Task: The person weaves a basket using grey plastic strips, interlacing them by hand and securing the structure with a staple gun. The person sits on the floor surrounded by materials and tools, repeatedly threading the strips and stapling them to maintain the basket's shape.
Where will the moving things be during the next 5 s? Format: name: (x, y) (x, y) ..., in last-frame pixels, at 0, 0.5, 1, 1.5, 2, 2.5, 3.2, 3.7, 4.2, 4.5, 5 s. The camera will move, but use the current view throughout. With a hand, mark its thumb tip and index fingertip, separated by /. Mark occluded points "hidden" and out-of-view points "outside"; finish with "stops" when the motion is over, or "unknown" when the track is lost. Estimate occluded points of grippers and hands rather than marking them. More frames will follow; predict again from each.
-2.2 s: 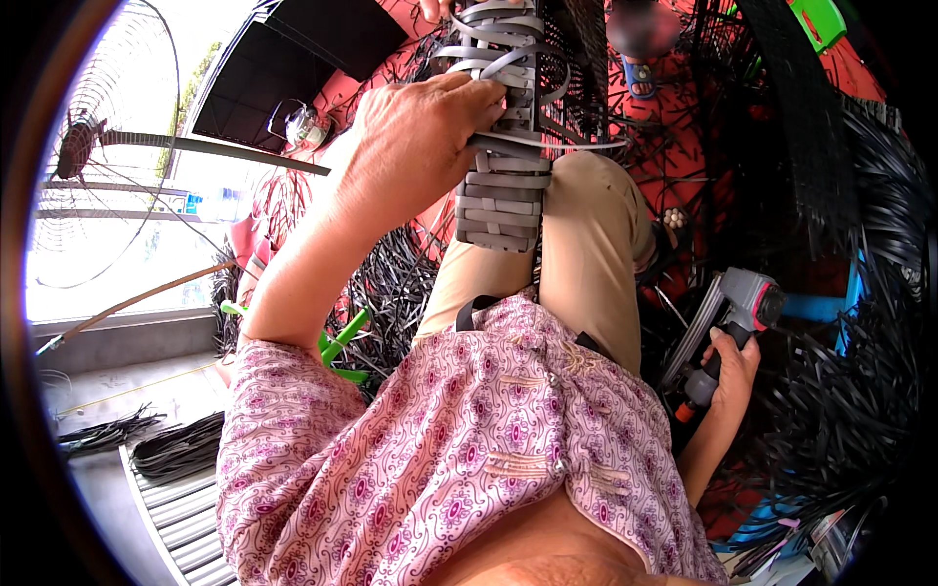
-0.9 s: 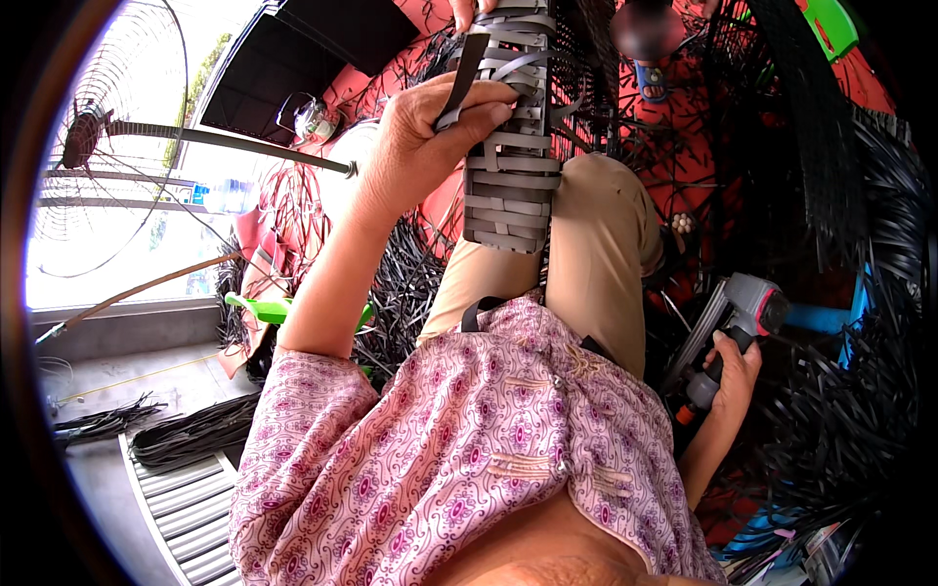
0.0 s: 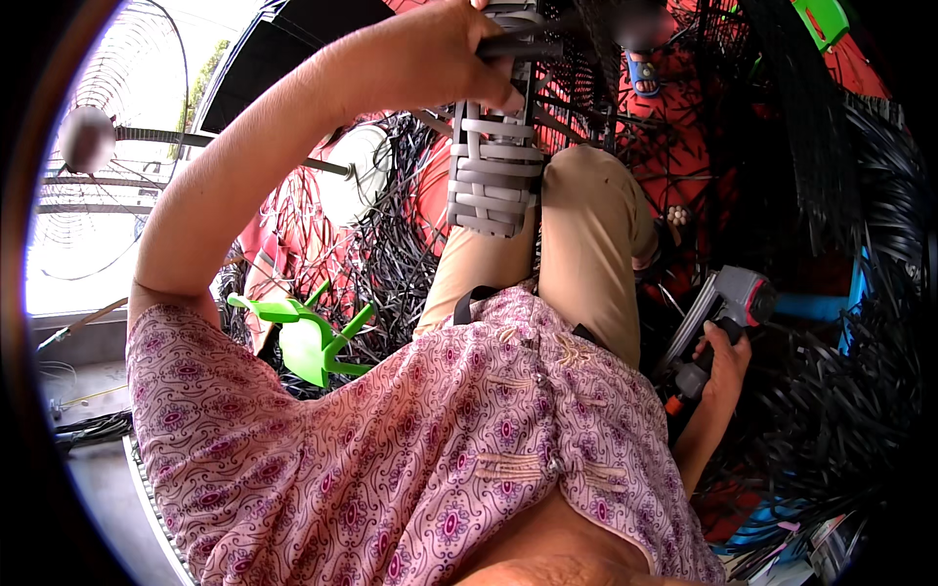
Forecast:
grey woven basket: (503, 129) (499, 117) (496, 109) (498, 103) (498, 91) (498, 91) (498, 91) (498, 91) (508, 102) (518, 73) (487, 47)
bunch of short grey plastic strips: (513, 47) (536, 48) (517, 58) (420, 15) (357, 58) (380, 69) (386, 81) (385, 81) (453, 75) (462, 66) (425, 27)
left hand: (513, 107)/(482, 94) (523, 85)/(498, 72) (526, 98)/(495, 100) (468, 36)/(442, 74) (421, 49)/(425, 48) (434, 59)/(450, 68) (317, 51)/(430, 62) (361, 39)/(427, 82) (516, 91)/(515, 85) (522, 81)/(527, 81) (487, 42)/(506, 49)

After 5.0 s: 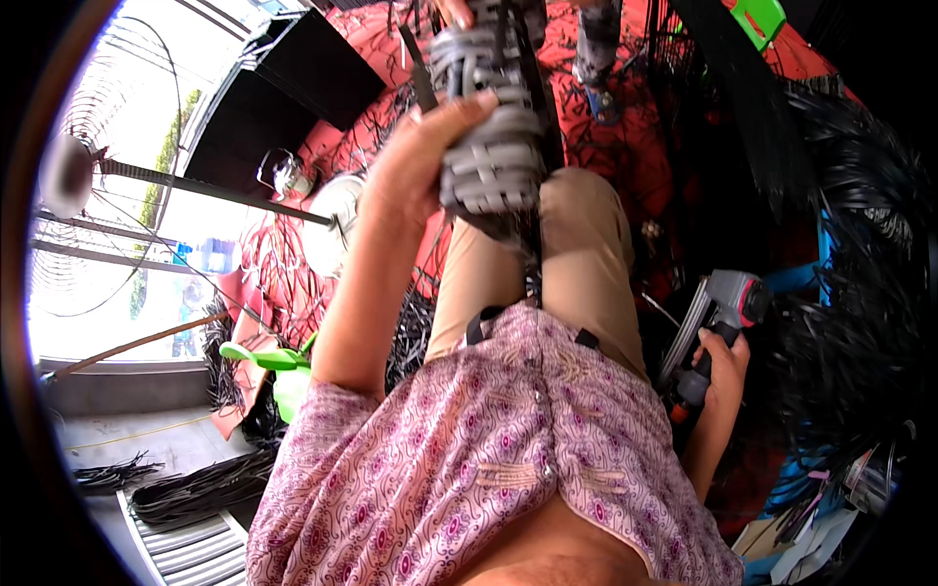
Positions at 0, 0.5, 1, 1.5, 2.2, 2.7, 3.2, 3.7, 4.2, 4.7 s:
grey woven basket: (495, 114) (494, 123) (480, 134) (463, 156) (456, 177) (456, 181) (458, 166) (443, 183) (451, 180) (474, 169)
bunch of short grey plastic strips: (424, 88) (434, 108) (412, 121) (391, 152) (381, 170) (372, 168) (374, 162) (362, 174) (360, 171) (346, 155)
left hand: (489, 104)/(503, 107) (492, 119)/(498, 120) (471, 127)/(478, 129) (447, 158)/(456, 147) (434, 174)/(444, 162) (422, 175)/(432, 165) (423, 172)/(432, 161) (405, 172)/(424, 170) (396, 172)/(419, 175) (388, 142)/(381, 144)

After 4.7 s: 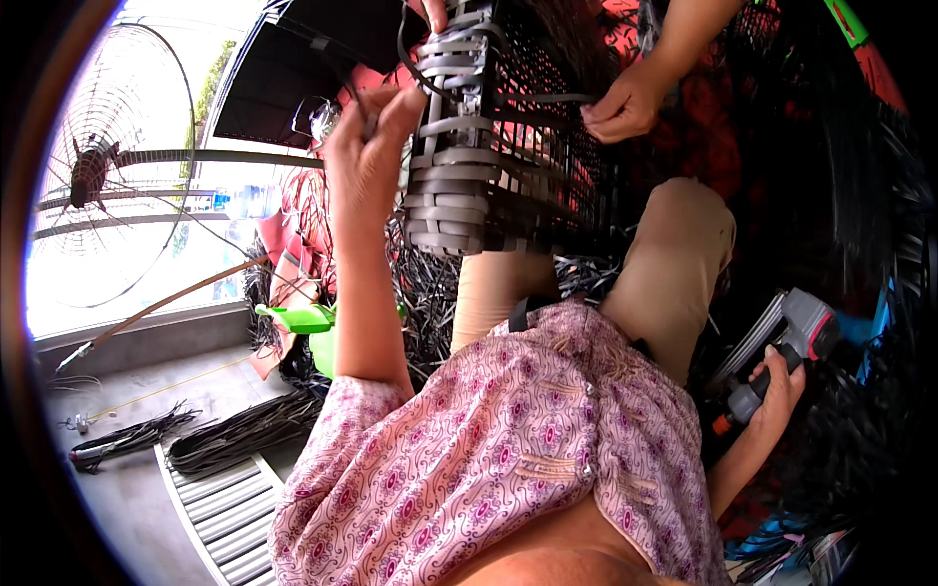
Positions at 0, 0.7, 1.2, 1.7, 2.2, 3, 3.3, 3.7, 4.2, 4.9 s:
bunch of short grey plastic strips: (361, 114) (338, 96) (329, 103) (338, 119) (303, 126) (341, 130) (339, 154) (300, 146) (312, 139) (389, 98)
left hand: (414, 96)/(408, 97) (417, 83)/(410, 92) (403, 76)/(404, 88) (417, 93)/(420, 95) (352, 84)/(393, 92) (398, 93)/(426, 111) (260, 150)/(368, 133) (211, 171)/(289, 125) (290, 103)/(330, 124) (389, 72)/(423, 68)

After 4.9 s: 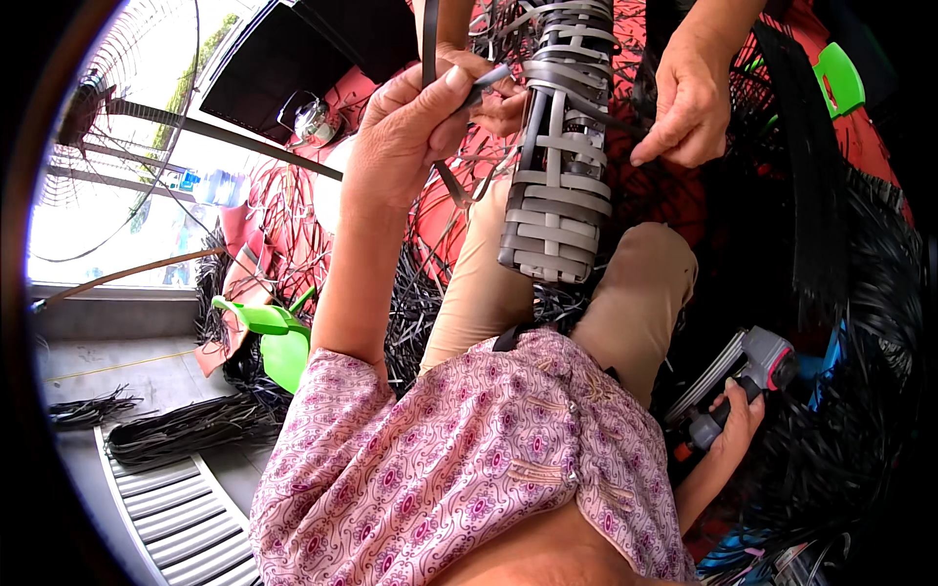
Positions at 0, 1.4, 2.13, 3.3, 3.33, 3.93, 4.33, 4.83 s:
grey and red staple gun: (747, 369) (746, 344) (734, 343) (729, 337) (729, 336) (729, 341) (728, 345) (719, 339)
bunch of short grey plastic strips: (437, 100) (496, 165) (492, 209) (469, 178) (471, 177) (510, 189) (500, 206) (482, 247)
left hand: (445, 75)/(475, 80) (517, 153)/(526, 166) (461, 151)/(475, 184) (446, 146)/(469, 162) (448, 144)/(471, 163) (570, 182)/(561, 176) (551, 201)/(539, 199) (529, 244)/(518, 243)
right hand: (734, 380)/(742, 367) (727, 377)/(735, 367) (716, 383)/(719, 376) (710, 386)/(713, 380) (711, 385)/(714, 378) (707, 399)/(711, 390) stops

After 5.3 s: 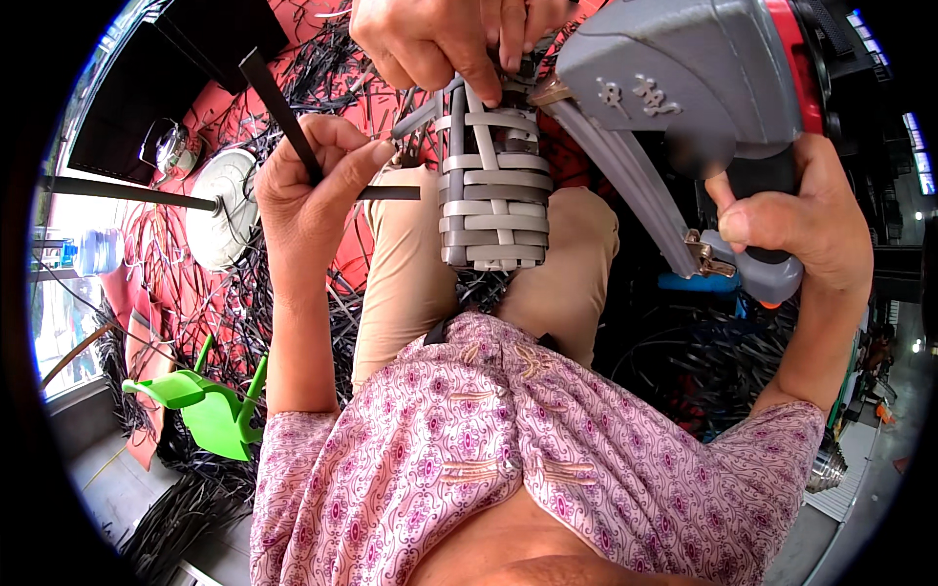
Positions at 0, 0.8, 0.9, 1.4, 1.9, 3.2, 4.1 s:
grey and red staple gun: (689, 117) (692, 118) (693, 115) (694, 109) (697, 102) (764, 148) (747, 196)
bunch of short grey plastic strips: (312, 166) (335, 188) (335, 190) (333, 190) (333, 194) (255, 156) (302, 74)
left hand: (381, 147)/(364, 148) (402, 169)/(385, 174) (402, 172)/(385, 177) (397, 171)/(380, 176) (398, 172)/(380, 176) (169, 121)/(226, 142) (140, 92)/(302, 9)
right hand: (759, 192)/(757, 185) (767, 175)/(768, 168) (769, 174)/(768, 164) (779, 159)/(777, 151) (782, 150)/(781, 138) (787, 236)/(779, 219) (759, 245)/(747, 236)

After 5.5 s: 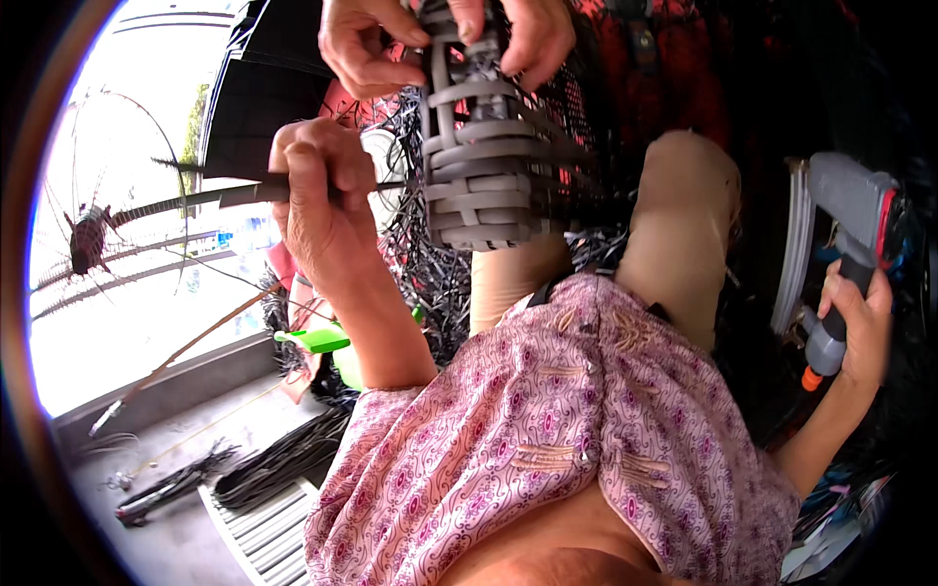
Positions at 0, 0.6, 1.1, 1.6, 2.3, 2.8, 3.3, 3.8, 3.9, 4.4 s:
grey and red staple gun: (840, 234) (839, 243) (840, 246) (836, 251) (838, 252) (838, 243) (838, 256) stops
bunch of short grey plastic strips: (293, 188) (325, 101) (389, 101) (294, 111) (309, 123) (344, 126) (257, 114) (388, 100) (335, 88) (302, 49)
left hand: (283, 153)/(330, 143) (401, 99)/(401, 103) (382, 116)/(392, 82) (377, 99)/(393, 86) (379, 106)/(402, 86) (384, 112)/(384, 116) (365, 64)/(369, 47) (388, 89)/(394, 49) (387, 78)/(391, 58) (384, 57)/(392, 47)
right hand: (833, 276)/(836, 266) (829, 274)/(833, 283) (829, 280)/(834, 285) (825, 283)/(828, 288) (823, 290)/(829, 283) (822, 275)/(827, 268) (822, 289)/(826, 284) stops

